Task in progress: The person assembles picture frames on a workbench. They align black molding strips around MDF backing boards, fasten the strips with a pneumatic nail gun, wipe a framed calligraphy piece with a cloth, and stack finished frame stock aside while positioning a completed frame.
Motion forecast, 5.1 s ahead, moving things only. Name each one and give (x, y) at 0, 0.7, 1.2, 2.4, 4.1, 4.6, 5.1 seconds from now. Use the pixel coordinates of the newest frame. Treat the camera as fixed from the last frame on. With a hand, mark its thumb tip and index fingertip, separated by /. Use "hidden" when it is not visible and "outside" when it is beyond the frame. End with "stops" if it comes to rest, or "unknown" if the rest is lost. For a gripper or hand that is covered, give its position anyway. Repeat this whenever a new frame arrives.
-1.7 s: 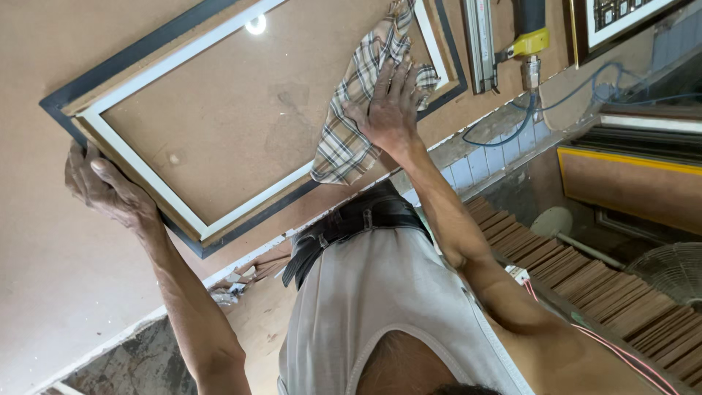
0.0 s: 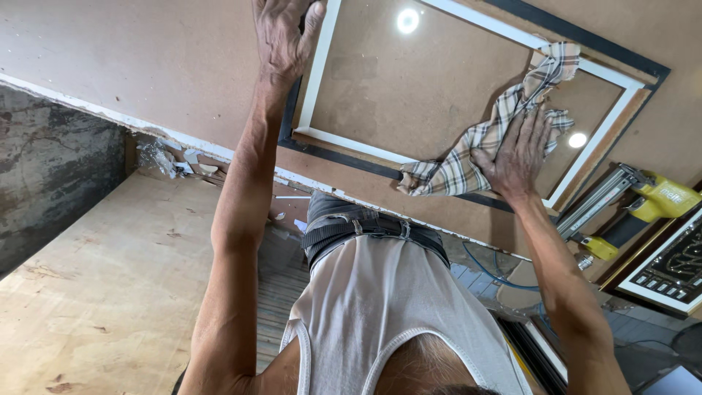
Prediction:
plaid cloth: (499, 129) (426, 97) (455, 122) outside stops
black and gold calligraphy panel with MDF back: hidden hidden hidden outside outside (253, 11) (229, 135)
right hand: (465, 146)/(513, 102) (422, 101)/(460, 51) (432, 127)/(496, 89) outside outside (419, 80)/(422, 35) (423, 113)/(424, 90)

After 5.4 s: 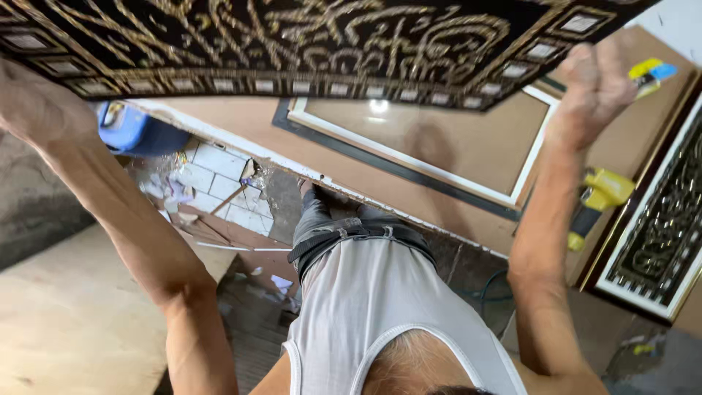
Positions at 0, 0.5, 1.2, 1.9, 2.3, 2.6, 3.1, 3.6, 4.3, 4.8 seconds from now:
black-backed picture frame with white liner: (428, 132) (428, 132) (428, 132) (428, 132) (425, 113) (420, 113) (424, 107) (424, 118) (420, 116) (418, 112)
black and gold calligraphy panel with MDF back: (318, 38) (458, 102) (410, 110) (402, 111) (413, 114) (409, 115) (418, 111) (424, 121) (419, 117) (418, 112)
left hand: outside/(19, 8) (291, 16)/outside (309, 56)/(294, 24) (307, 50)/(292, 19) (339, 1)/outside (340, 5)/outside (329, 16)/outside (294, 151)/(273, 93) (287, 154)/(271, 99) (337, 180)/(331, 110)
right hand: (582, 65)/(582, 50) (570, 208)/(601, 181) (494, 189)/(528, 173) (489, 196)/(524, 172) (479, 234)/(502, 215) (479, 227)/(502, 216) (495, 219)/(521, 201) (527, 138)/(547, 109) (535, 146)/(561, 123) (468, 101)/(500, 57)

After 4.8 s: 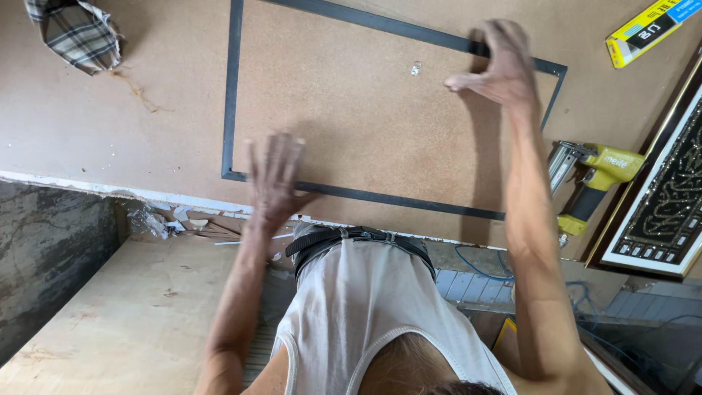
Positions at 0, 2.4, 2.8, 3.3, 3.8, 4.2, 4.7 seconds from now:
yellow pneumatic nail gun: (587, 184) (552, 245) (530, 261) (529, 260) (554, 223) (561, 197) (567, 194)
left hand: (322, 200)/(299, 137) (518, 142)/(531, 130) (420, 203)/(433, 194) (420, 200)/(439, 193) unknown
right hand: (447, 88)/(479, 24) (545, 273)/(557, 254) (536, 279)/(543, 248) (534, 283)/(541, 249) (554, 257)/(569, 230) (568, 227)/(578, 199) (577, 228)/(581, 199)

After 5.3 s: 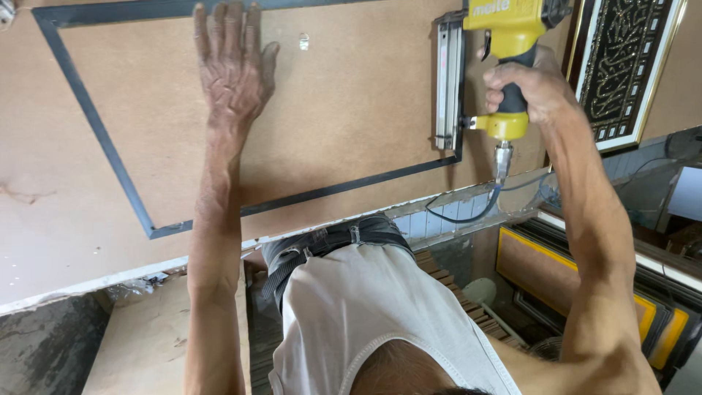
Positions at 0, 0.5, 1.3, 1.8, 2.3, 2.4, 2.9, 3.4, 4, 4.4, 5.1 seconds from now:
black-backed picture frame with white liner: (291, 108) (287, 113) (271, 107) (269, 106) (229, 113) (218, 105) (224, 106) (205, 111) (208, 106) (191, 130) (224, 159)
black and gold calligraphy panel with MDF back: (291, 108) (287, 113) (271, 107) (269, 106) (229, 113) (218, 105) (224, 106) (205, 111) (208, 106) (191, 130) (224, 159)
yellow pneumatic nail gun: (499, 60) (499, 52) (405, 33) (406, 35) (309, 34) (261, 25) (223, 8) (194, 36) (167, 49) (200, 142) (247, 176)
left hand: (275, 47)/(253, 6) (219, 36)/(210, 34) (233, 32)/(215, 33) (232, 30)/(214, 27) (175, 66)/(128, 22) (168, 66)/(118, 20) (186, 59)/(136, 12) (177, 94)/(104, 58) (180, 117)/(149, 97) (193, 184)/(162, 170) (202, 192)/(166, 170)
right hand: (490, 79)/(483, 56) (494, 67)/(489, 42) (395, 82)/(388, 54) (395, 83)/(391, 56) (312, 91)/(301, 57) (272, 82)/(259, 50) (240, 70)/(229, 39) (218, 92)/(201, 60) (199, 102)/(181, 73) (225, 188)/(213, 156) (269, 222)/(255, 187)

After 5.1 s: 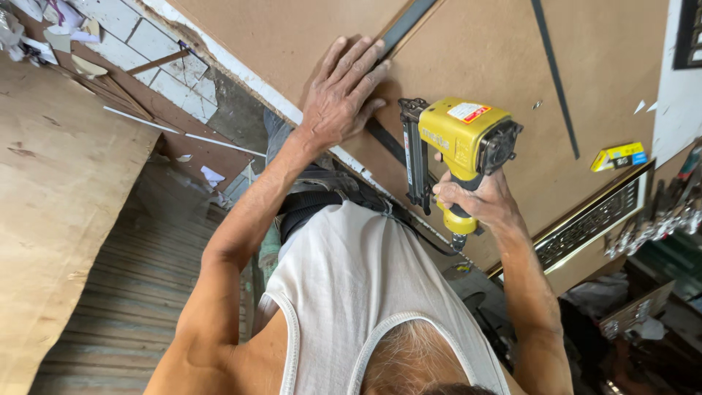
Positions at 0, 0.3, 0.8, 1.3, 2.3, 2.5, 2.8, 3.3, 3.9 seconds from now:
black-backed picture frame with white liner: (483, 132) (488, 139) (485, 140) (486, 141) (462, 133) stops
black and gold calligraphy panel with MDF back: (483, 132) (488, 139) (485, 140) (486, 141) (462, 133) stops
yellow pneumatic nail gun: (458, 148) (437, 183) (436, 178) (434, 200) (446, 242) (456, 236) (461, 236) (483, 261) (486, 261)
left hand: (382, 108)/(388, 68) (372, 121)/(393, 103) (361, 113)/(386, 107) (362, 122)/(382, 108) (398, 182)/(442, 166) (398, 179)/(444, 167) (399, 184)/(445, 169) (421, 202)/(466, 185) (440, 208)/(468, 200)
right hand: (440, 189)/(442, 155) (420, 218)/(423, 189) (417, 213)/(423, 184) (415, 232)/(420, 217) (432, 266)/(436, 249) (445, 259)/(447, 241) (448, 260)/(452, 240) (468, 282)/(475, 262) (478, 283)/(481, 264)

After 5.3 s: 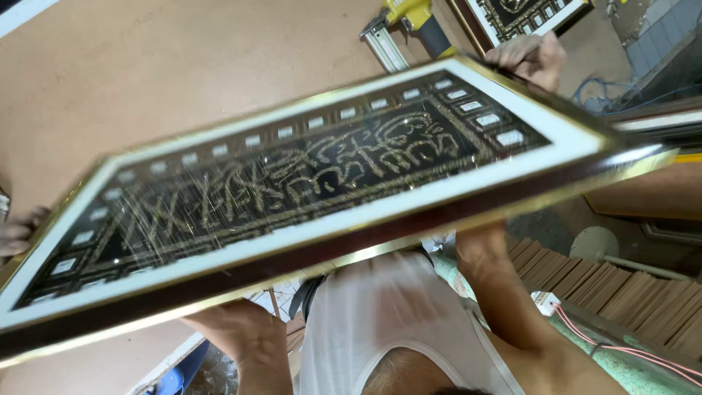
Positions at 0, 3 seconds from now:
black-backed picture frame with white liner: (296, 187) outside
black and gold calligraphy panel with MDF back: (296, 178) outside
left hand: (149, 316)/(133, 260) outside
right hand: (501, 70)/(495, 72) (506, 35)/(530, 17)

